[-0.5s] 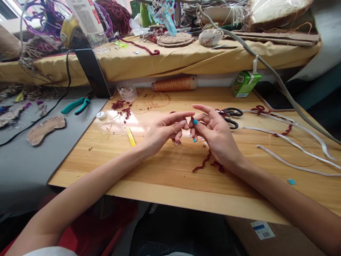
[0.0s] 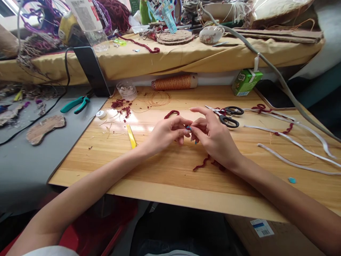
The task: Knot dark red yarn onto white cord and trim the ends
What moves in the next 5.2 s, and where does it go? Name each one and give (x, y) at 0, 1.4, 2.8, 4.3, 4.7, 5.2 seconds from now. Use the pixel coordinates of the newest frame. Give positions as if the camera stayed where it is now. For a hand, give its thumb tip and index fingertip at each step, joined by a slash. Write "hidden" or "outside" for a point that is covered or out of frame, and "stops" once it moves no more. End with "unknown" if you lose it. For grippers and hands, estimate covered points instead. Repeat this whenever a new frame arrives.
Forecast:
left hand: (190, 131)/(194, 125) (188, 122)/(190, 117) (187, 120)/(187, 122) (188, 124)/(189, 121) stops
right hand: (192, 127)/(188, 111) (193, 120)/(188, 118) (189, 123)/(186, 124) (194, 116)/(188, 122) (188, 122)/(183, 122) (187, 122)/(186, 120)

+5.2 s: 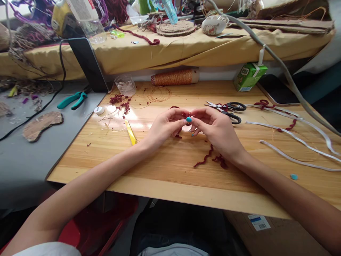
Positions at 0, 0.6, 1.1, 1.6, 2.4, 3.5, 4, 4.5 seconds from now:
long dark red yarn: (182, 121) (175, 122) (173, 117) (175, 114) (207, 100) (192, 127) (182, 127) (191, 125)
left hand: (188, 122)/(190, 116) (170, 120)/(171, 117) (168, 91)/(171, 93) (158, 89)/(170, 78) (193, 111)/(198, 127) (194, 121)/(203, 109) (189, 120)/(189, 124) (192, 122)/(194, 123)
right hand: (189, 118)/(187, 116) (199, 116)/(191, 107) (192, 120)/(194, 124) (195, 121)/(196, 117) (213, 102)/(208, 96) (190, 121)/(188, 131) (183, 127)/(181, 129) (197, 114)/(193, 117)

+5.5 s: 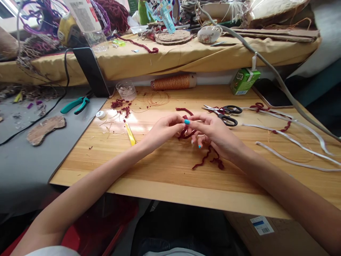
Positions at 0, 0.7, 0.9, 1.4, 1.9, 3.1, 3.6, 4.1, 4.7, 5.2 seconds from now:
long dark red yarn: (186, 130) (190, 127) (190, 127) (192, 126) (189, 128) (188, 133) (186, 131) (187, 133) stops
left hand: (187, 125)/(186, 128) (178, 124)/(178, 129) (183, 124)/(182, 129) (189, 127)/(193, 125) (188, 128)/(187, 129) (188, 129)/(190, 132) (186, 128)/(186, 126) (189, 126)/(188, 129) (187, 130)/(187, 125) (184, 129)/(192, 130)
right hand: (184, 121)/(185, 122) (190, 118)/(189, 124) (190, 119)/(190, 125) (192, 114)/(190, 120) (185, 121)/(187, 124) (189, 129)/(186, 134) (192, 129)/(182, 132) (192, 127)/(183, 133) (189, 130)/(186, 131) (189, 132)/(189, 133)

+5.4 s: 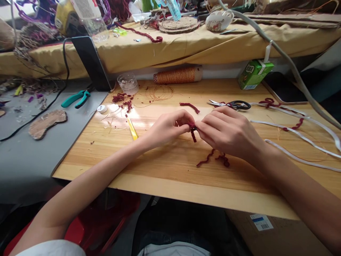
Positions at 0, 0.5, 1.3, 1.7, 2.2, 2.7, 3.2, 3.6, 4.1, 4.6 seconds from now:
long dark red yarn: (192, 132) (193, 126) (193, 121) stops
left hand: (192, 126)/(193, 126) (200, 133)/(184, 130) (193, 118)/(191, 124) (190, 119)/(192, 116) (192, 120)/(189, 118) (190, 124)/(191, 122) (191, 119)/(193, 120) (190, 124)/(191, 123) (190, 124)/(191, 123) (194, 123)/(194, 124)
right hand: (199, 129)/(194, 131) (203, 128)/(197, 132) (205, 118)/(193, 116) (202, 118)/(193, 115) (200, 120)/(194, 118) (202, 118)/(194, 115) (201, 118)/(193, 118) (201, 116)/(193, 114) (196, 120)/(191, 121) (195, 119)/(195, 125)

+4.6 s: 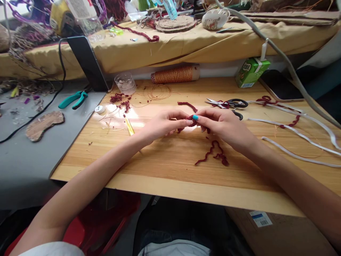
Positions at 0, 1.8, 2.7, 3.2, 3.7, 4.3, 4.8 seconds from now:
black-handled scissors: (229, 105) (229, 105) (229, 105) (229, 107) (236, 99) (246, 95) hidden
left hand: (192, 122)/(192, 123) (184, 119)/(188, 115) (170, 107)/(171, 107) (177, 117)/(178, 119) (174, 112)/(179, 109) (174, 110)/(177, 109) (170, 107)/(178, 106)

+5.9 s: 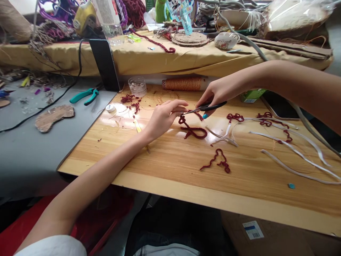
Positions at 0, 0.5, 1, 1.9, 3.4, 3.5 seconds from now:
long dark red yarn: (190, 129) (189, 129) (188, 128) (201, 96) (198, 100) (198, 100)
short dark red yarn piece: (197, 114) (197, 114) (197, 114) (197, 114) (168, 103) (148, 88)
black-handled scissors: (203, 109) (204, 109) (230, 100) (262, 106) (219, 103) (219, 103)
left hand: (182, 112)/(188, 106) (181, 112)/(186, 107) (179, 117)/(177, 115) (199, 112)/(200, 111) (162, 103)/(163, 104) (144, 92)/(143, 93)
right hand: (212, 69)/(211, 87) (206, 79)/(207, 92) (229, 107)/(228, 92) (262, 112)/(262, 104) (240, 129)/(232, 132) (244, 126)/(235, 129)

